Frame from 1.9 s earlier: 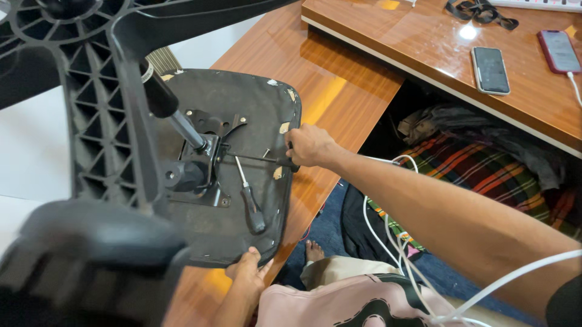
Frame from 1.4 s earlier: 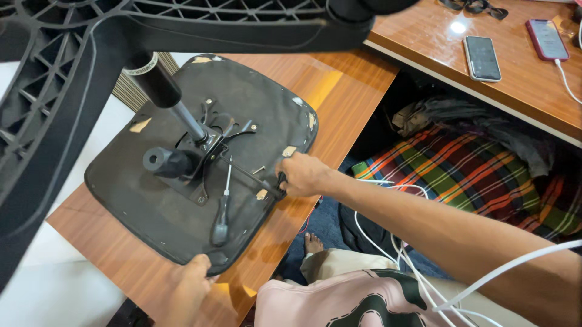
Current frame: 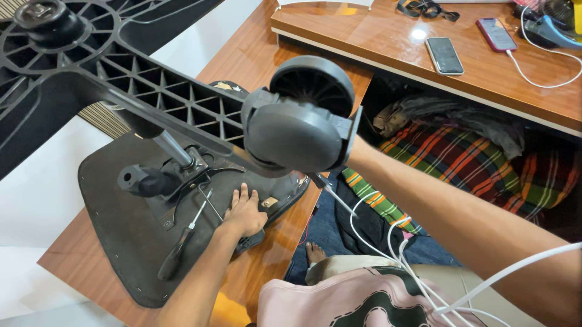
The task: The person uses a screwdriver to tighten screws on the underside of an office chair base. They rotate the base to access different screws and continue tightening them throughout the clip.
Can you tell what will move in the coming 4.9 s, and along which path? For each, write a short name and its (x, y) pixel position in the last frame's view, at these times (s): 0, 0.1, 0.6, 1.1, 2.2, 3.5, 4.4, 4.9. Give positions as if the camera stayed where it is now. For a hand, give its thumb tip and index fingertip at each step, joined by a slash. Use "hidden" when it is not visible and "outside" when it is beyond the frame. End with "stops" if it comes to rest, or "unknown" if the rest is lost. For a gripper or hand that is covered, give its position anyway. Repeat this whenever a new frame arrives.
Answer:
black office chair: (191, 177) (191, 177) (191, 177) (191, 177) (165, 189) (182, 179) stops
black-handled screwdriver with yellow mark: (322, 183) (321, 181) hidden hidden (278, 140) hidden hidden hidden
left hand: (261, 216)/(252, 191) (260, 216)/(251, 193) (259, 231)/(247, 212) (265, 208)/(260, 181) (194, 121)/(234, 119) (269, 233)/(262, 207) (272, 234)/(266, 216) (277, 240)/(261, 217)
right hand: (304, 166)/(295, 164) (308, 156)/(301, 155) (294, 176)/(289, 173) (293, 135)/(292, 129) (275, 142)/(274, 131) (255, 189)/(260, 177) (243, 209)/(239, 193) (243, 175)/(259, 164)

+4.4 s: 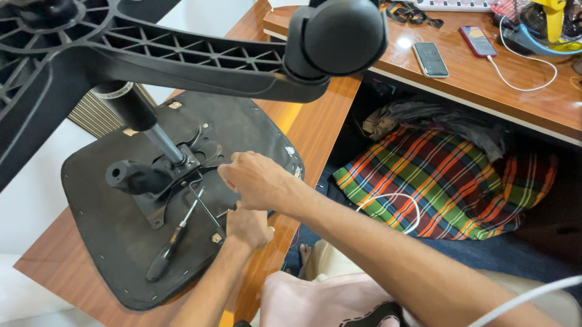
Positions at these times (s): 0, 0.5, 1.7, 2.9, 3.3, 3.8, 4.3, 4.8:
right hand: (241, 201)/(238, 184) (242, 166)/(258, 156) (258, 180)/(245, 168) (242, 168)/(261, 164) (257, 171)/(247, 160) (249, 178)/(246, 165) (239, 182)/(258, 167) (253, 186)/(239, 173)

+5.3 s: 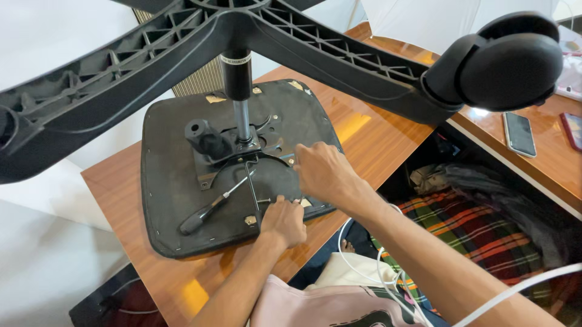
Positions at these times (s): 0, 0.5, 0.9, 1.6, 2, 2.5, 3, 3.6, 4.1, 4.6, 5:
right hand: (297, 172)/(304, 165) (302, 177)/(306, 165) (310, 185)/(312, 175) (307, 176)/(324, 174) (302, 198)/(294, 181) (301, 184)/(309, 174) (310, 187)/(303, 172) (305, 187)/(297, 172) (305, 178)/(316, 174) (299, 187)/(310, 173) (311, 189)/(304, 173)

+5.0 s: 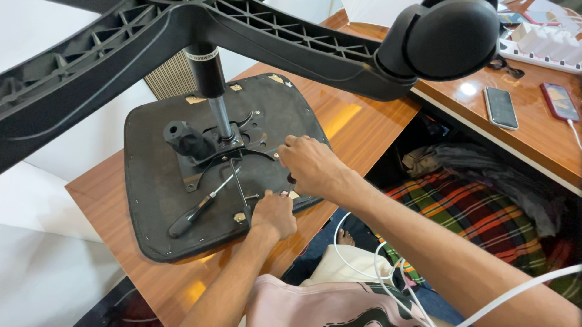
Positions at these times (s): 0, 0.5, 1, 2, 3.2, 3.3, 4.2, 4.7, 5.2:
right hand: (298, 178)/(289, 163) (288, 172)/(300, 166) (283, 179)/(298, 168) (286, 165)/(290, 141) (299, 164)/(274, 146) (293, 163)/(274, 147) (291, 155)/(281, 142) (291, 156)/(283, 142) (283, 157)/(281, 148)

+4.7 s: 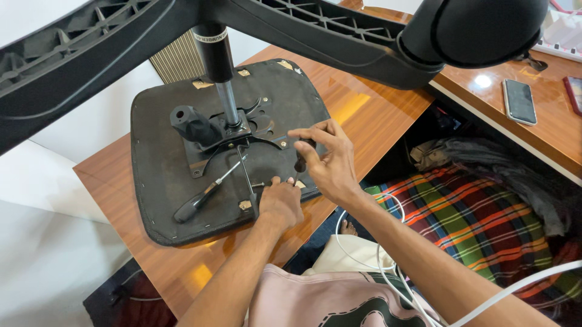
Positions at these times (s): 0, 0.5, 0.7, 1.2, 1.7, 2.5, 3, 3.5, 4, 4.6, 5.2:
left hand: (294, 208)/(291, 198) (293, 206)/(291, 198) (294, 207)/(291, 200) (291, 205)/(289, 199) (291, 207)/(289, 200) (291, 202)/(289, 196) (291, 202)/(292, 195) (281, 207)/(292, 191) (285, 201)/(284, 190) (289, 198)/(284, 199) (293, 196)/(285, 196)
right hand: (299, 147)/(292, 132) (292, 148)/(289, 138) (305, 146)/(293, 132) (301, 147)/(297, 133) (297, 145)/(293, 131) (297, 145)/(294, 130) (294, 144)/(292, 128) (297, 144)/(294, 129) (307, 150)/(292, 133) (314, 158)/(286, 141) (307, 154)/(293, 143)

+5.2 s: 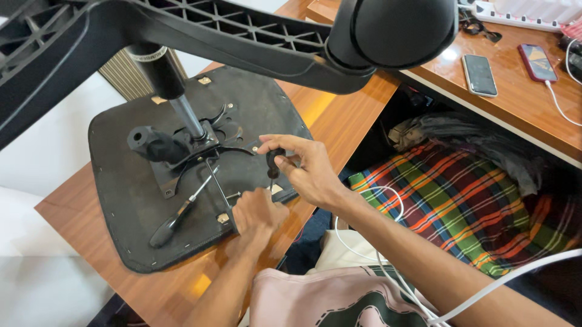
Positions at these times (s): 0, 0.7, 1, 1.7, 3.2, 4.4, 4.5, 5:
left hand: (274, 202)/(267, 203) (268, 188)/(270, 180) (267, 184)/(272, 177) (267, 184)/(268, 180) (280, 182)/(274, 174) (279, 190)/(273, 178) (278, 191)/(272, 177) (273, 187)/(270, 176)
right hand: (278, 161)/(262, 152) (275, 163)/(260, 151) (271, 163)/(259, 144) (280, 169)/(261, 151) (266, 164)/(256, 150) (266, 165)/(257, 149) (271, 163)/(259, 143) (271, 161)/(259, 143)

